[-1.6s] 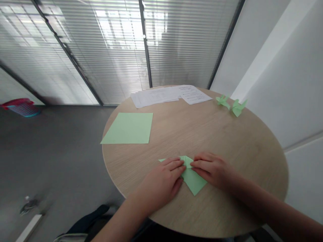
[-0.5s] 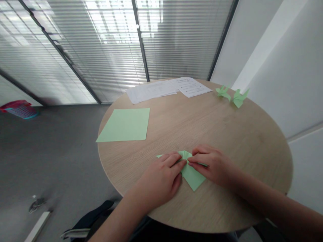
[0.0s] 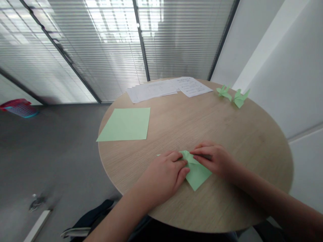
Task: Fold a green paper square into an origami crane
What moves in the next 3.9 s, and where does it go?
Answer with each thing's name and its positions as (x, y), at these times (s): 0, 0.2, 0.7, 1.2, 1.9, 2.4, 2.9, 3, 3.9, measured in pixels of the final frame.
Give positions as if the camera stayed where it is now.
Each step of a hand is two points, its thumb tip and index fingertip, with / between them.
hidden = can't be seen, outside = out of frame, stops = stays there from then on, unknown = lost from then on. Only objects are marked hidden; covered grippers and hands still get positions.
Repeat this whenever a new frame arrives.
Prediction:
left hand: (189, 170)/(189, 169) (186, 166)/(187, 168) (184, 168)/(188, 165) (185, 167)/(188, 164) (182, 168)/(185, 157) (184, 170)/(189, 163) stops
right hand: (194, 157)/(189, 156) (195, 157)/(187, 156) (194, 157)/(187, 157) (195, 158)/(186, 156) (194, 159)/(187, 154) (195, 158)/(188, 156) (199, 165)/(193, 164) (199, 164)/(193, 166) (197, 164)/(194, 167)

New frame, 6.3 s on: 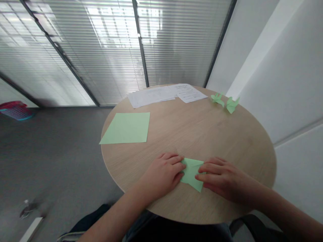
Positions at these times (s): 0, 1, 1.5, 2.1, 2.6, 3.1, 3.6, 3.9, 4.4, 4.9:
left hand: (183, 174)/(185, 170) (182, 176)/(187, 168) (183, 180)/(188, 170) (186, 186)/(190, 172) (186, 188)/(191, 170) (183, 178)/(189, 175) (182, 190)/(194, 185) stops
right hand: (205, 182)/(196, 181) (200, 190)/(194, 186) (201, 194)/(195, 190) (204, 192)/(202, 197) (203, 191)/(204, 199) (191, 173)/(190, 177) (191, 172)/(195, 176) (196, 173)/(197, 177) (193, 172)/(194, 175) (193, 172)/(191, 174)

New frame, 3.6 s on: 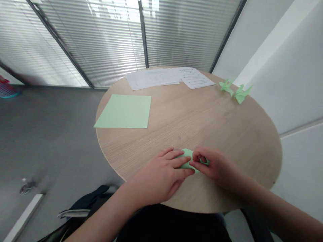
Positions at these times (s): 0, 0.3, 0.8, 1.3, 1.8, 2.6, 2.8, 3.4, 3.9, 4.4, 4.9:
left hand: (183, 180)/(196, 175) (184, 179)/(195, 175) (185, 179)/(196, 174) (184, 179)/(195, 175) (184, 179)/(195, 174) (194, 190)/(199, 174) stops
right hand: (193, 161)/(198, 165) (199, 163)/(199, 167) (196, 162)/(196, 165) (195, 161)/(193, 163) (198, 162)/(192, 157) (208, 159)/(202, 158) (215, 158)/(210, 158) (209, 158)/(212, 165) (205, 163)/(201, 145) (218, 159)/(211, 145) (216, 157)/(216, 161)

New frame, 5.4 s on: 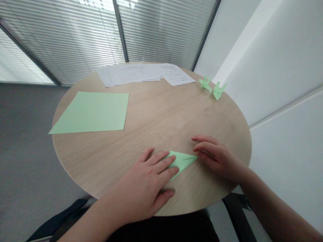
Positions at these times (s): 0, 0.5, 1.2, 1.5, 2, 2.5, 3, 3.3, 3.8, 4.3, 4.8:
left hand: (174, 191)/(181, 174) (172, 191)/(181, 173) (170, 190)/(181, 169) (170, 190)/(179, 169) (171, 191)/(180, 168) (171, 190)/(179, 167) (170, 191)/(179, 167) (170, 191)/(179, 167) (170, 191)/(178, 167) (173, 192)/(179, 168) (170, 191)/(179, 175)
right hand: (199, 152)/(195, 154) (194, 159)/(193, 159) (195, 157)/(190, 157) (195, 161)/(189, 160) (192, 158)/(191, 161) (195, 156)/(190, 157) (190, 161)/(186, 158) (190, 159)/(185, 158) (201, 152)/(192, 151) (193, 171)/(186, 168) (191, 171)/(184, 171)

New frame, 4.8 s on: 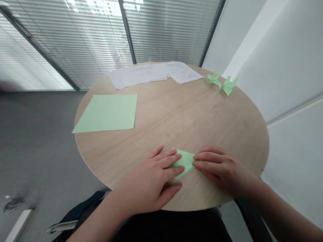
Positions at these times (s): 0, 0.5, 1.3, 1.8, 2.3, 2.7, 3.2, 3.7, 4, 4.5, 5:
partly folded green origami paper: (179, 162) (179, 163) (180, 162) (177, 161) (177, 159) (175, 161) (176, 155) (180, 156) stops
left hand: (179, 187)/(188, 172) (177, 187)/(187, 173) (182, 192)/(188, 176) (178, 184)/(186, 169) (182, 193)/(189, 173) (181, 190)/(188, 174) (164, 162)/(166, 159) (170, 161)/(177, 157) (171, 166)/(179, 157) (166, 185)/(182, 174) (163, 188)/(184, 181)
right hand: (200, 168)/(192, 168) (199, 166)/(192, 167) (202, 167)/(192, 170) (200, 168)/(190, 170) (212, 163)/(200, 164) (215, 155)/(204, 155) (187, 158)/(186, 155) (190, 160)/(187, 159) (188, 155)/(189, 155) (187, 155)/(191, 158) (186, 155)/(191, 157)

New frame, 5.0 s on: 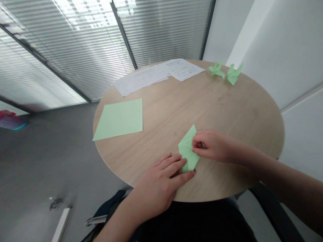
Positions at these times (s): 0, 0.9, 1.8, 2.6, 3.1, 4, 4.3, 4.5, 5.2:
partly folded green origami paper: (189, 151) (189, 151) (188, 150) (189, 152) (188, 149) (188, 149) (187, 151) (185, 146) (182, 141)
left hand: (176, 182)/(194, 174) (177, 183)/(194, 176) (181, 181)/(194, 172) (176, 188)/(190, 190) (189, 192)/(196, 172) (182, 219)/(196, 188) (179, 187)/(189, 178) (178, 150)/(176, 139) (178, 143)/(177, 135)
right hand: (194, 150)/(200, 152) (194, 150)/(200, 152) (194, 150)/(199, 152) (193, 150)/(198, 152) (193, 149)/(196, 151) (198, 146)/(193, 126) (196, 146)/(190, 131) (194, 142)/(191, 130) (188, 140)/(186, 131)

